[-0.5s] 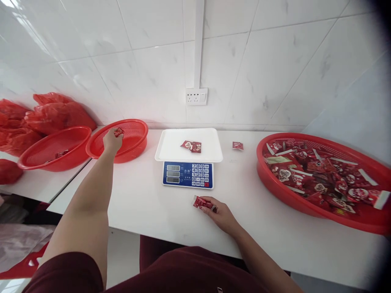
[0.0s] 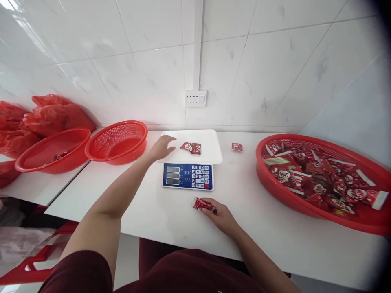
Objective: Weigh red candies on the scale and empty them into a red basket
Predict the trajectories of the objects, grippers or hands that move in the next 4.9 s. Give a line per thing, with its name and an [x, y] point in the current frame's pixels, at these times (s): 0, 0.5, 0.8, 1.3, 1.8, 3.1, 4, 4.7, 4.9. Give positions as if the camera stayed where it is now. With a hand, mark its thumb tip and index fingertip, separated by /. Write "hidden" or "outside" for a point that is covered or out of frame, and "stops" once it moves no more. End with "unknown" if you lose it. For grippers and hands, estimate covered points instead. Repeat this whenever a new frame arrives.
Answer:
red candy packet with white logo: [187, 146] [187, 143] [137, 127] [111, 151] stops
small dark red candy packet: [196, 148] [196, 148] [196, 148] [196, 148] [195, 146] [119, 152] stops
red candy packet with white edge: [203, 204] [203, 205] [203, 206] [202, 205] [203, 205] [200, 163] [185, 153] stops
red and yellow snack packet: hidden hidden hidden hidden hidden hidden hidden [290, 154] [308, 147]
left hand: [172, 146]/[175, 140] [182, 146]/[189, 140] [143, 132]/[140, 123] [180, 144]/[179, 137] [195, 148]/[198, 146] [195, 166]/[193, 159] [204, 208]/[210, 209] [203, 204]/[207, 204] [203, 203]/[207, 204]
right hand: [203, 208]/[199, 200] [203, 209]/[199, 200] [203, 209]/[199, 201] [203, 208]/[199, 200] [204, 208]/[199, 200] [202, 165]/[200, 160] [270, 151]/[273, 143] [283, 154]/[286, 153] [299, 144]/[303, 144]

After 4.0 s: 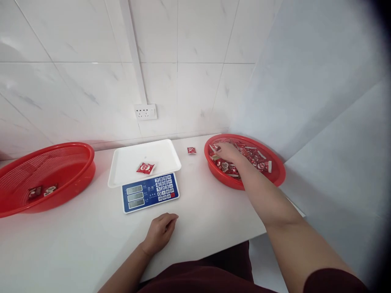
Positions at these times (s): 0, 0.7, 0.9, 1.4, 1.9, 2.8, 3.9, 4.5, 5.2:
red and yellow snack packet: hidden [225, 151] [232, 143] [198, 139] [157, 156] stops
red candy packet with white edge: hidden hidden hidden hidden [166, 141] [168, 154] [157, 168] stops
small red candy packet: hidden hidden hidden hidden hidden hidden hidden [226, 155] [134, 157]
right hand: [213, 151]/[214, 145] [221, 151]/[223, 150] [228, 142]/[230, 142] [198, 138]/[198, 133] [162, 143]/[162, 136] [166, 156]/[167, 151] [212, 156]/[213, 153] [220, 161]/[223, 161] [165, 148]/[164, 144]

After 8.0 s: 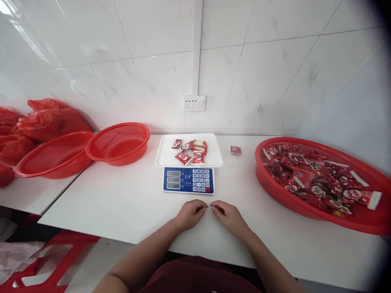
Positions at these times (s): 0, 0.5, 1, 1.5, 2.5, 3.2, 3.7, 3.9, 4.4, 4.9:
red and yellow snack packet: [199, 146] [199, 146] [199, 146] [199, 146] [199, 146] [202, 149] [200, 148] [196, 145] [128, 135] [124, 147]
red candy packet with white logo: [188, 146] [188, 146] [187, 146] [190, 146] [123, 153] [123, 153] [123, 153] [123, 153] hidden hidden
left hand: [205, 209]/[209, 209] [189, 158]/[188, 150] [187, 155]/[186, 145] [191, 152]/[190, 143] [177, 142]/[173, 136] [205, 152]/[200, 143] [198, 151]/[199, 145] [195, 148]/[196, 143] [142, 123]/[144, 128] [195, 156]/[192, 153]

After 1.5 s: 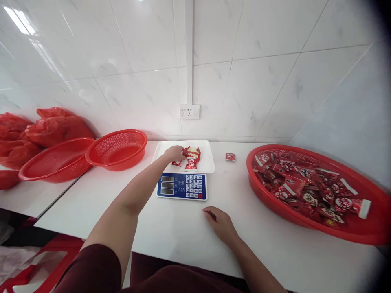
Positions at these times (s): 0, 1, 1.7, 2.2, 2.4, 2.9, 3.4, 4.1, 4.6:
red and yellow snack packet: [192, 153] [192, 153] [195, 155] [194, 154] [190, 151] [125, 142] [121, 153] stops
red candy packet with white edge: [191, 164] [191, 164] [191, 164] [191, 164] [191, 164] [191, 164] [185, 158] hidden hidden
red candy packet with white logo: [184, 152] [119, 159] [119, 159] [119, 159] [119, 159] hidden hidden hidden hidden
left hand: [184, 158]/[184, 150] [171, 148]/[168, 143] [198, 158]/[193, 150] [192, 157]/[192, 151] [188, 155]/[189, 150] [138, 131]/[140, 135] [189, 162]/[186, 159] unknown
right hand: [206, 212]/[202, 213] [206, 213]/[202, 212] [206, 212]/[202, 212] [206, 212]/[203, 212] [206, 212]/[202, 212] [206, 212]/[202, 212] [206, 212]/[202, 212] [278, 189]/[278, 173] [275, 183]/[275, 185]

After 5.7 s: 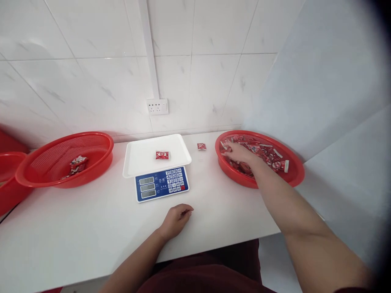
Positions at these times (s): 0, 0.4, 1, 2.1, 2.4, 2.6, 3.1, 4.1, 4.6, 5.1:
plain red candy packet: hidden hidden [248, 148] [167, 147] stops
small red and white candy packet: hidden hidden hidden [195, 173] [186, 203] [184, 203] [168, 190] [149, 153] stops
long red candy stick packet: hidden hidden hidden [206, 186] [197, 221] [197, 222] [206, 215] [202, 215] [206, 219] [153, 165]
dark red candy packet with white logo: hidden hidden hidden [205, 178] [206, 187] [206, 193] [207, 207] [204, 207] [203, 203] [202, 207]
left hand: [190, 212]/[194, 211] [190, 212]/[194, 211] [190, 212]/[194, 211] [189, 211]/[192, 205] [187, 206]/[191, 208] [186, 207]/[186, 208] [170, 191]/[172, 186] [186, 196]/[188, 187] [203, 217]/[208, 215] [160, 168]/[159, 162]
right hand: [223, 152]/[221, 147] [229, 165]/[227, 157] [242, 147]/[242, 142] [193, 171]/[191, 162] [185, 204]/[183, 189] [184, 204]/[182, 191] [195, 194]/[188, 198] stops

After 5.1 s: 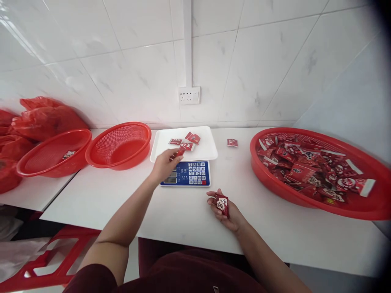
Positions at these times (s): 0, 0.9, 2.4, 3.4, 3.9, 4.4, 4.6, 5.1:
dark red candy packet with white logo: [222, 205] [220, 218] [177, 141] stops
red and white candy packet: hidden hidden hidden hidden hidden hidden [288, 147] [205, 142]
left hand: [183, 157]/[183, 151] [217, 215]/[225, 213] [182, 199]/[183, 199] [190, 204]/[192, 204] [197, 203]/[198, 206] [196, 204]/[198, 206] stops
right hand: [218, 189]/[209, 194] [208, 202]/[203, 201] [209, 197]/[205, 198] [208, 198]/[204, 199] [277, 161]/[271, 159] [276, 162]/[272, 159] [280, 151]/[284, 149] [209, 145]/[209, 140]

